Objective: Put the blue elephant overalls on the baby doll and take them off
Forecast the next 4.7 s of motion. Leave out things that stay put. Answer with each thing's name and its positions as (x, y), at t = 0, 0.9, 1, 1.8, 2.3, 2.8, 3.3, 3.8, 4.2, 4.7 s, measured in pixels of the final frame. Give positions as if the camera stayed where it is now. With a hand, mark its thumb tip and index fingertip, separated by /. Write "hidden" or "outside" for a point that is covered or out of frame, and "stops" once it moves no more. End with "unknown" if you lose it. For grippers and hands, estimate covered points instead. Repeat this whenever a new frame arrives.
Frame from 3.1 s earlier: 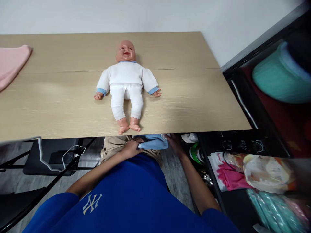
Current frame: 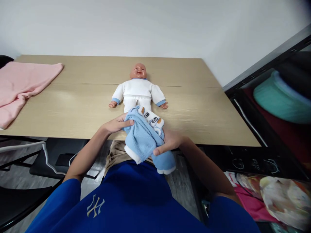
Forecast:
blue elephant overalls: (146, 138) (144, 132) (143, 132) (141, 125) (138, 129) (138, 132) (140, 129) (139, 128) (141, 125) (140, 120)
left hand: (135, 125)/(139, 124) (140, 134)/(135, 134) (136, 131)/(133, 126) (133, 120)/(130, 115) (128, 126)/(127, 118) (129, 129)/(130, 125) (129, 128)/(129, 118) (128, 126)/(128, 116) (126, 121)/(128, 118) (127, 118)/(125, 116)
right hand: (149, 153)/(138, 133) (141, 130)/(138, 122) (143, 128)/(139, 125) (142, 120)/(145, 123) unknown

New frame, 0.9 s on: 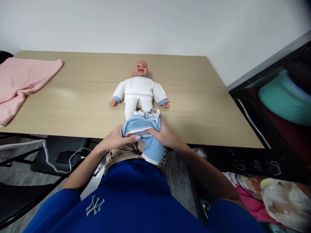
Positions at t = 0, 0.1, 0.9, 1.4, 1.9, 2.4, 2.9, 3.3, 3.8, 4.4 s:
blue elephant overalls: (145, 131) (144, 131) (142, 124) (139, 128) (138, 131) (140, 128) (140, 127) (141, 124) (141, 119) (141, 118)
left hand: (141, 134)/(135, 133) (137, 130)/(134, 126) (134, 119)/(130, 114) (129, 125)/(127, 117) (130, 128)/(130, 123) (129, 127)/(130, 117) (129, 125)/(129, 114) (127, 120)/(128, 117) (128, 117)/(125, 115) (125, 105)/(123, 105)
right hand: (142, 129)/(139, 121) (144, 128)/(140, 124) (143, 120)/(145, 122) unknown

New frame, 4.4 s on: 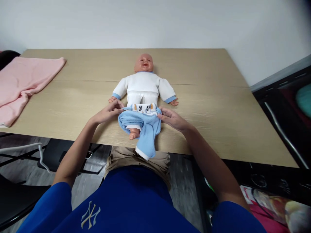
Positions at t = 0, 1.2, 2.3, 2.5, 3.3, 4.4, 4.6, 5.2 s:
blue elephant overalls: (142, 124) (149, 130) (148, 123) (148, 125) (156, 134) (153, 124) (152, 121) (150, 119)
left hand: (125, 110)/(123, 108) (146, 128)/(149, 126) (138, 129)/(145, 124) (142, 126)/(145, 124) (151, 131)/(154, 121) (150, 125)/(150, 122) (150, 123)/(148, 119) (154, 116)/(154, 111)
right hand: (155, 116)/(151, 113) (159, 136)/(162, 136) (155, 130)/(147, 123) (153, 129)/(154, 120) (166, 135)/(168, 134) (162, 128)/(164, 120) (163, 124)/(161, 120) (159, 128)/(161, 117)

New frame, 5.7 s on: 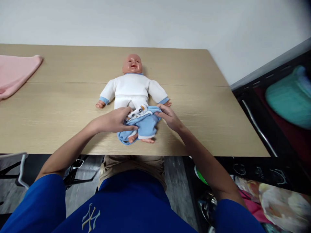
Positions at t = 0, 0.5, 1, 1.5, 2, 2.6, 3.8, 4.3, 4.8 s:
blue elephant overalls: (140, 124) (133, 123) (134, 119) (136, 112) (136, 116) (136, 114) (137, 112) (136, 111) (134, 110)
left hand: (139, 129)/(133, 120) (122, 119)/(123, 113) (123, 109)/(122, 106) (129, 99)/(123, 98) (127, 111)/(122, 103) (122, 112)/(124, 108) (121, 104)/(119, 102) (117, 95)/(117, 96) (121, 94)/(117, 94)
right hand: (153, 112)/(154, 113) (145, 115)/(147, 112) (143, 104)/(144, 104) (144, 94)/(146, 97) (144, 99)/(147, 100) (146, 101)/(145, 103) (148, 101)/(152, 104) (149, 98)/(151, 100) (142, 98)/(146, 97)

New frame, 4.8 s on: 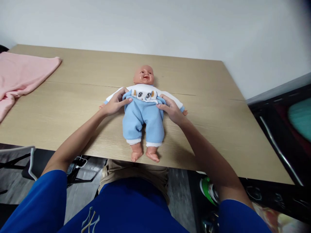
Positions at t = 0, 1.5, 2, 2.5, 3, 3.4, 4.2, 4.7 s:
left hand: (133, 99)/(127, 99) (126, 95)/(127, 99) (128, 98)/(131, 98) (127, 96)/(126, 101) (125, 94)/(126, 98) (126, 95)/(127, 99) (126, 101)/(127, 103) (119, 103)/(120, 100)

